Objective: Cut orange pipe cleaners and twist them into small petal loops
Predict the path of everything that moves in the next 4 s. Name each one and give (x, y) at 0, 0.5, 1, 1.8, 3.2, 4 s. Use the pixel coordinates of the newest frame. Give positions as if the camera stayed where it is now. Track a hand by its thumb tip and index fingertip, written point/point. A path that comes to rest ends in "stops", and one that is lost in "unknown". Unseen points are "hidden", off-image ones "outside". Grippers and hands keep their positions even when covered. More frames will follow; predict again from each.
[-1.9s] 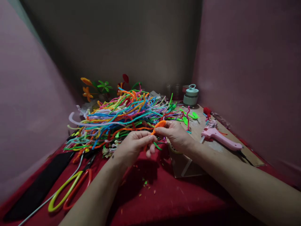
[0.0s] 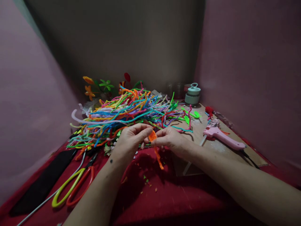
left hand: (152, 129)/(152, 128) (152, 132)/(154, 133) (152, 128)/(152, 134) (155, 132)/(155, 132) (155, 137)/(153, 137) (156, 135)/(154, 136)

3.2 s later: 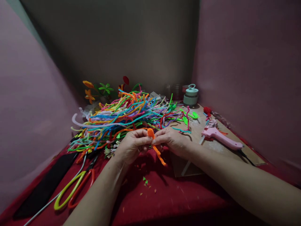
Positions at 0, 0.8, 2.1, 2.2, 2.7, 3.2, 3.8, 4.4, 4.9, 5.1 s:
orange pipe cleaner petal: (151, 136) (151, 138) (148, 108) (162, 103) (180, 109) stops
left hand: (153, 139)/(151, 139) (154, 137)/(153, 138) (151, 121)/(149, 127) (160, 116)/(156, 123) (178, 104)/(177, 107) (155, 112)/(155, 112) (104, 118)/(110, 119) (123, 129)/(127, 130) (123, 133)/(127, 133) (124, 132)/(127, 132)
right hand: (153, 144)/(157, 147) (150, 144)/(155, 148) (156, 129)/(157, 139) (155, 135)/(160, 145) (153, 142)/(162, 149) (152, 148)/(161, 154) (149, 159)/(160, 162) (148, 153)/(159, 160) stops

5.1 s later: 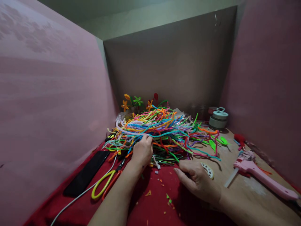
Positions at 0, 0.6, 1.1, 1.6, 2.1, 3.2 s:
long orange pipe cleaner: hidden (156, 114) (184, 100) (168, 131) (168, 138) (162, 144)
left hand: (153, 142)/(154, 142) (164, 127)/(158, 117) (163, 127)/(158, 122) (170, 133)/(173, 132) (149, 129)/(149, 131) (169, 145)/(168, 137)
right hand: (176, 169)/(188, 181) (161, 116)/(161, 111) (210, 74)/(203, 79) (193, 118)/(191, 121) (205, 121)/(206, 139) (211, 121)/(211, 140)

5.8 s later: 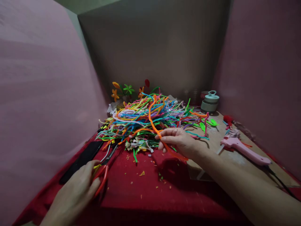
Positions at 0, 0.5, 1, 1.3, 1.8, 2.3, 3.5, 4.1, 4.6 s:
long orange pipe cleaner: (158, 133) (157, 135) (156, 140) (154, 139) (154, 142) (154, 142) (154, 143) (155, 142) (154, 138)
yellow and red handled scissors: (100, 171) (130, 169) (138, 163) (139, 162) (135, 158) (134, 160) (106, 173) (102, 164) (105, 163)
left hand: (99, 174)/(100, 166) (125, 170)/(133, 151) (134, 167)/(142, 151) (136, 164)/(143, 149) (133, 163)/(141, 148) (131, 162)/(141, 149) (111, 169)/(110, 168) (128, 152)/(127, 150) (155, 133)/(156, 141)
right hand: (161, 140)/(159, 140) (161, 144)/(158, 139) (161, 147)/(157, 142) (160, 148)/(156, 145) (160, 150)/(156, 147) (161, 150)/(155, 147) (157, 145)/(160, 147) (157, 142)/(160, 145) (159, 140)/(160, 144)

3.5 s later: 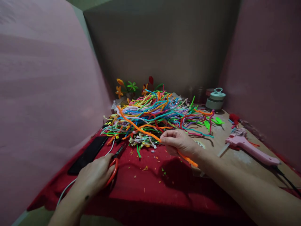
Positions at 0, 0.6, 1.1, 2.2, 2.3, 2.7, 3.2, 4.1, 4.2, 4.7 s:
long orange pipe cleaner: (158, 139) (158, 138) (158, 133) (152, 121) (152, 121) (161, 125) (164, 126) (159, 127) (158, 126) (160, 119)
yellow and red handled scissors: (110, 166) (107, 157) stops
left hand: (115, 162)/(114, 162) (131, 147)/(130, 145) (159, 129)/(159, 136) (153, 119)/(150, 121) (151, 119)/(148, 120) (162, 124)/(161, 127) (163, 119)/(162, 120) (158, 115)/(157, 120) (157, 115)/(157, 120) (139, 105)/(147, 107)
right hand: (160, 140)/(163, 142) (160, 138)/(163, 141) (162, 136)/(163, 140) (171, 122)/(167, 122) (173, 120)/(168, 121) (171, 121)/(166, 122) (165, 127)/(162, 132) (162, 138)/(161, 143) (162, 138)/(162, 143) (166, 129)/(164, 133)

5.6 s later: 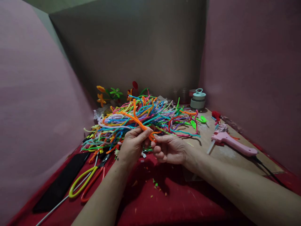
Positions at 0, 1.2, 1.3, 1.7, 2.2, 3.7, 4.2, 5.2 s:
long orange pipe cleaner: (144, 128) (146, 128) (145, 128) (145, 127) (145, 129) (152, 131) (153, 132) (153, 135)
left hand: (151, 130)/(153, 132) (154, 133)/(152, 134) (154, 132)/(152, 134) (152, 128)/(149, 130) (151, 129)/(148, 133) (154, 132)/(152, 135) (153, 133)/(153, 131) (152, 138)/(153, 137)

